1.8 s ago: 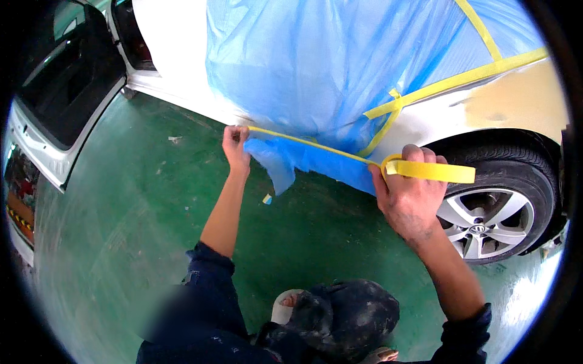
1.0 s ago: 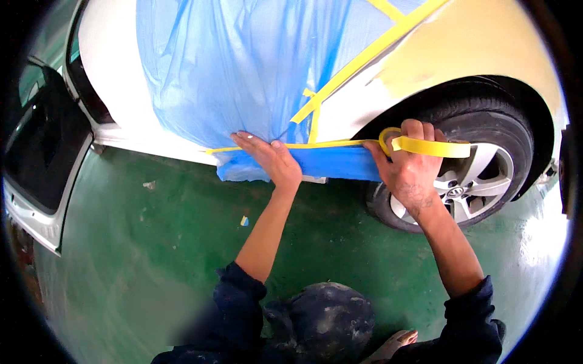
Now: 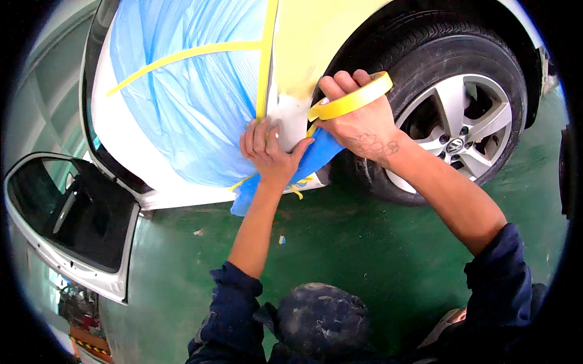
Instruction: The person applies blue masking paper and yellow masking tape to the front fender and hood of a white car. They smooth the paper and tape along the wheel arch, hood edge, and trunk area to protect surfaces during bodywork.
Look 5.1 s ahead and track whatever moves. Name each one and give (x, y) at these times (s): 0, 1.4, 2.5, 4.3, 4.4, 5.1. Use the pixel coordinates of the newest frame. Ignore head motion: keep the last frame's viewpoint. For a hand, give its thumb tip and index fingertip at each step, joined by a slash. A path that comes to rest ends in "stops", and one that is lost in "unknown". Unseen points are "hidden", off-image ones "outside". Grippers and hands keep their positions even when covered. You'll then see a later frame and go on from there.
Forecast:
yellow masking tape roll: (353, 96) (389, 23) outside hidden hidden hidden
roll of blue pre-taped masking film: (326, 129) (357, 61) (425, 18) (502, 40) (502, 38) (499, 29)
blue masking film strip with yellow taped edge: (308, 162) (325, 125) (358, 91) (421, 32) (422, 30) (439, 29)
left hand: (311, 140)/(276, 125) (308, 93)/(283, 71) (322, 60)/(310, 65) outside outside outside
right hand: (329, 118)/(332, 105) (353, 62)/(361, 28) (415, 7)/outside (493, 23)/(508, 26) (494, 21)/(510, 26) (491, 8)/(506, 20)

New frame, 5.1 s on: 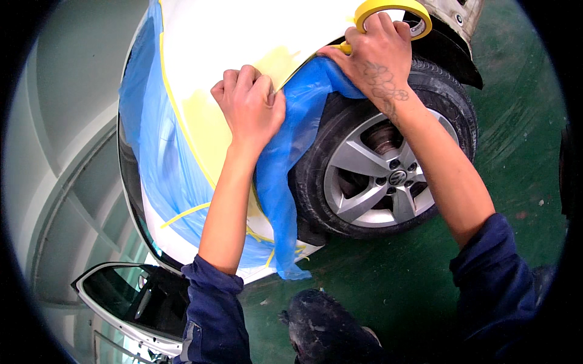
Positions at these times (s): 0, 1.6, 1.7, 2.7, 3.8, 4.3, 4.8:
yellow masking tape roll: (394, 17) (447, 16) (445, 19) outside outside hidden hidden
roll of blue pre-taped masking film: (349, 62) (404, 47) (402, 48) (436, 36) outside outside outside
blue masking film strip with yellow taped edge: (284, 146) (322, 112) (323, 112) (307, 97) (361, 93) (396, 42) outside
left hand: (277, 94)/(265, 100) (340, 43)/(326, 38) (343, 43)/(329, 37) (391, 34)/(370, 20) (462, 50)/(433, 14) (467, 46)/(431, 11) (464, 4)/outside
right hand: (327, 52)/(352, 38) (381, 34)/(407, 30) (381, 34)/(407, 30) (418, 34)/(431, 20) outside outside outside

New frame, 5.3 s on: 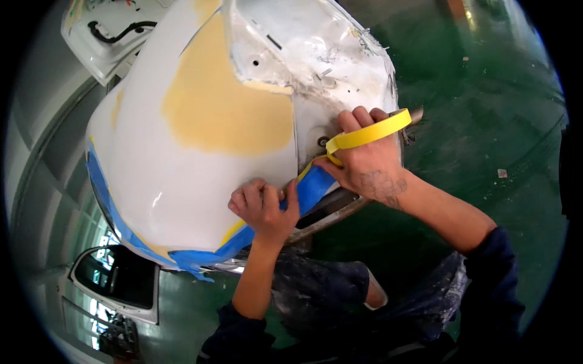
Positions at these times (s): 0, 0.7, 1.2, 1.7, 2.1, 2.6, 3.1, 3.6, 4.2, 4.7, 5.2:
yellow masking tape roll: (370, 131) (412, 115) (386, 75) outside outside outside outside outside outside outside outside
roll of blue pre-taped masking film: (338, 167) (348, 129) (324, 91) (339, 37) (308, 33) (302, 10) (281, 14) (285, 18) (302, 38) (272, 3) (281, 8)
blue masking film strip with yellow taped edge: (230, 248) (240, 228) (236, 232) (235, 231) (237, 228) (179, 256) (176, 259) (170, 262) (263, 215) (255, 220) (258, 221)
left hand: (292, 182)/(278, 195) (292, 186)/(286, 199) (302, 157)/(296, 176) (304, 125)/(302, 143) (308, 102)/(308, 92) (303, 105)/(300, 89) (319, 112)/(299, 89) (318, 97)/(291, 65) (306, 94)/(270, 53) (295, 70)/(267, 39) (271, 52)/(247, 21)
right hand: (330, 162)/(336, 146) (349, 128)/(357, 111) (311, 96)/(329, 83) (331, 53)/(330, 29) (305, 48)/(294, 17) (300, 30)/(289, 1) (280, 34)/outside (279, 33)/outside (290, 50)/(296, 16) (262, 6)/outside (258, 11)/outside

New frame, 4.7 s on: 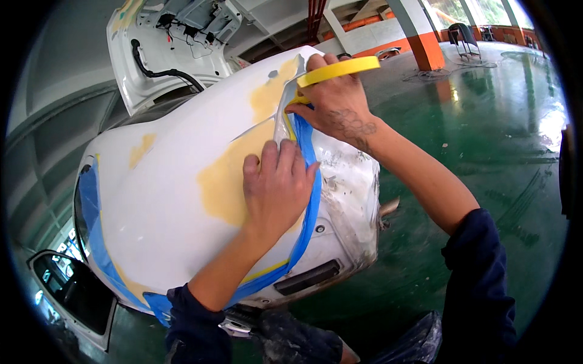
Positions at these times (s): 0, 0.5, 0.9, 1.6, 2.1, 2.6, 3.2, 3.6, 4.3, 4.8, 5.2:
yellow masking tape roll: (339, 71) (336, 63) (359, 66) (344, 73) (348, 78) (380, 93) (373, 83) (368, 81) (359, 78) (369, 85) (367, 87)
roll of blue pre-taped masking film: (304, 111) (323, 112) (343, 98) (330, 106) (335, 104) (370, 111) (363, 109) (350, 116) (329, 123) (353, 117) (355, 120)
blue masking film strip with yellow taped edge: (262, 282) (264, 283) (263, 283) (260, 285) (260, 286) (259, 286) (260, 285) (258, 285) (262, 283) (272, 278) (275, 275)
left hand: (310, 171)/(295, 142) (295, 153)/(283, 122) (291, 150)/(277, 121) (292, 136)/(279, 107) (278, 104)/(259, 70) (277, 93)/(270, 62) (297, 127)/(290, 102) (315, 129)/(290, 117) (315, 144)/(299, 117) (319, 139)/(309, 115) (327, 125)/(323, 115)
right hand: (296, 111)/(302, 88) (291, 112)/(299, 87) (297, 99)/(314, 80) (285, 100)/(302, 84) (288, 99)/(305, 87) (323, 97)/(339, 91) (316, 98)/(331, 87) (318, 103)/(330, 90) (314, 104)/(328, 96) (326, 103)/(337, 98) (339, 107)/(341, 105)

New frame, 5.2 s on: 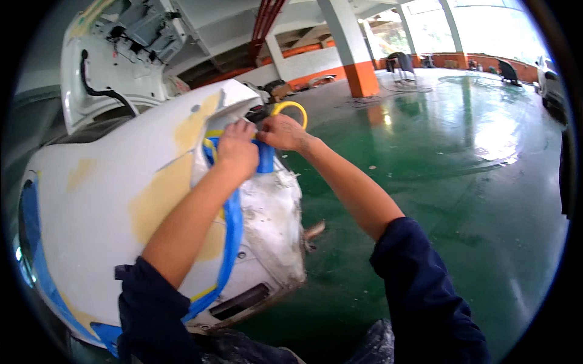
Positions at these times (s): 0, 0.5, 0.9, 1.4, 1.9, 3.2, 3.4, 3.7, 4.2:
yellow masking tape roll: (290, 117) (282, 123) (279, 119) (275, 115) (281, 114) (428, 344) (406, 297) (308, 167) (285, 131)
roll of blue pre-taped masking film: (265, 154) (269, 159) (249, 165) (248, 161) (250, 163) hidden hidden (386, 329) (386, 329)
blue masking film strip with yellow taped edge: (208, 300) (224, 247) (217, 255) (163, 329) (159, 331) (231, 276) (230, 277) (226, 280) (231, 282)
left hand: (248, 154)/(245, 144) (245, 138)/(247, 133) (234, 137)/(231, 136) (256, 140)/(260, 126) (256, 136)/(255, 131) (254, 163)/(244, 136) (251, 165)/(242, 138) (247, 178)/(241, 157) (251, 199)/(244, 173)
right hand: (260, 137)/(264, 135) (252, 138)/(256, 132) (243, 140)/(245, 144) (261, 138)/(262, 128) (260, 135)/(264, 127) (418, 336)/(422, 326) (391, 307)/(392, 286) (282, 178)/(274, 154) (248, 132)/(251, 125)

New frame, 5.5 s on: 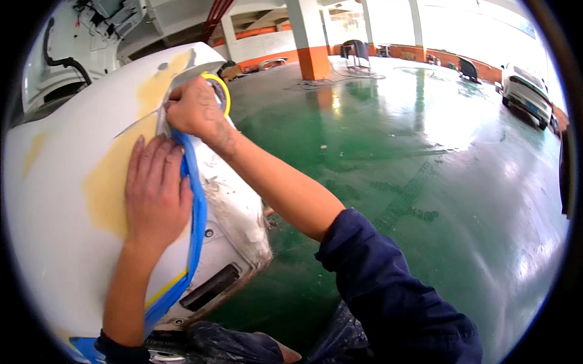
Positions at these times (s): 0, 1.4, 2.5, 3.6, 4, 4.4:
yellow masking tape roll: (213, 96) (245, 128) (242, 100) (263, 111) (262, 192) (301, 252)
blue masking film strip with yellow taped edge: (178, 291) (174, 292) (174, 294) (174, 295) (180, 291) (210, 268)
left hand: (180, 180)/(177, 147) (178, 125)/(170, 117) (176, 131)/(178, 109) (182, 147)/(182, 130) (184, 149)/(181, 134) (188, 146)/(178, 131)
right hand: (169, 103)/(170, 101) (208, 144)/(218, 147) (202, 117)/(209, 118) (223, 113)/(229, 115) (250, 154)/(252, 163) (297, 224)/(297, 230)

